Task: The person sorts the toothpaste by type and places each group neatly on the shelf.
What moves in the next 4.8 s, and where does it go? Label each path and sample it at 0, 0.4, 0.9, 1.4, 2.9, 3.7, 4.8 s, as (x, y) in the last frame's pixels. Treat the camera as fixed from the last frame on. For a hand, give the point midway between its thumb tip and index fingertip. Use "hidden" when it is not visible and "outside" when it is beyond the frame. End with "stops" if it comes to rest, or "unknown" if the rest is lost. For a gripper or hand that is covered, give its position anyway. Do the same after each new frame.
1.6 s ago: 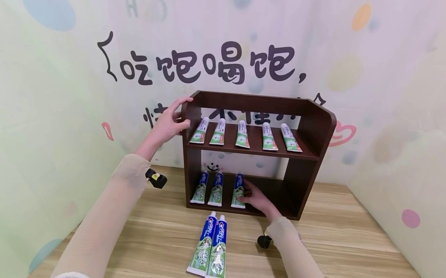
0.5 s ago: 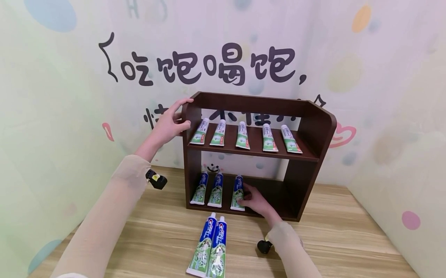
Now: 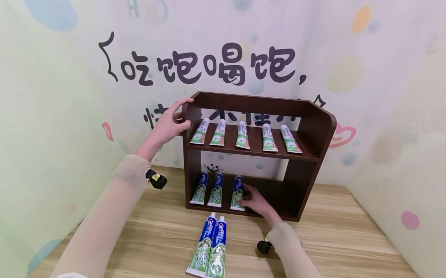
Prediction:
right hand: (239, 192) (239, 192) (239, 192) (239, 192) (241, 190) (228, 210) (215, 234)

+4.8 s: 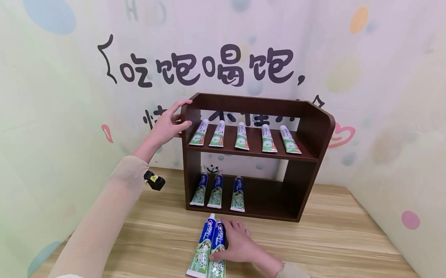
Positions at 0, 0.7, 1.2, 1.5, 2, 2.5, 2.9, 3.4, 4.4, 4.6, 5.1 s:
blue and green toothpaste tube: (218, 250) (229, 246) (230, 245) (229, 245) (229, 244) (230, 245) (231, 243) (233, 238) (243, 213) (246, 208) (251, 201)
right hand: (215, 235) (224, 233) (223, 234) (223, 235) (224, 234) (224, 234) (226, 233) (229, 227) (242, 204) (244, 201) (250, 193)

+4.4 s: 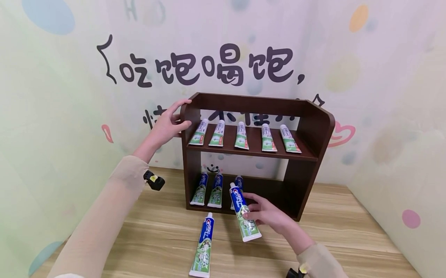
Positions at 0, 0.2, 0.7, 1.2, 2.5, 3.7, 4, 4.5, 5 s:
blue and green toothpaste tube: (243, 212) (246, 208) (251, 200) (255, 193) (257, 189) (259, 195) stops
right hand: (242, 203) (244, 200) (250, 192) (255, 186) (259, 183) (257, 191) stops

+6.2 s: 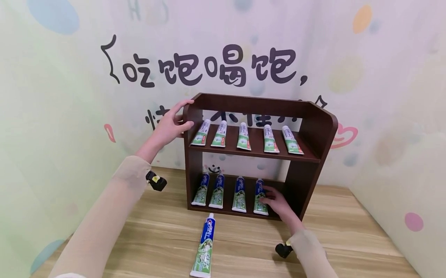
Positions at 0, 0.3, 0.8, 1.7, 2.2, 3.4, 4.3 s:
right hand: (260, 193) (258, 190) (244, 189) (226, 195) (217, 204) (205, 228) (198, 237)

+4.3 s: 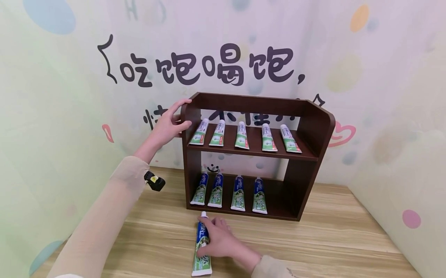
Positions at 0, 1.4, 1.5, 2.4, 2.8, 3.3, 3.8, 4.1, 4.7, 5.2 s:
blue and green toothpaste tube: (203, 245) (215, 237) (216, 237) (223, 232) (226, 229) (232, 222) (240, 213) (248, 205) (262, 195) (273, 193)
right hand: (196, 236) (207, 229) (209, 227) (219, 226) (225, 225) (233, 223) (240, 214) (247, 206) (264, 199) (274, 198)

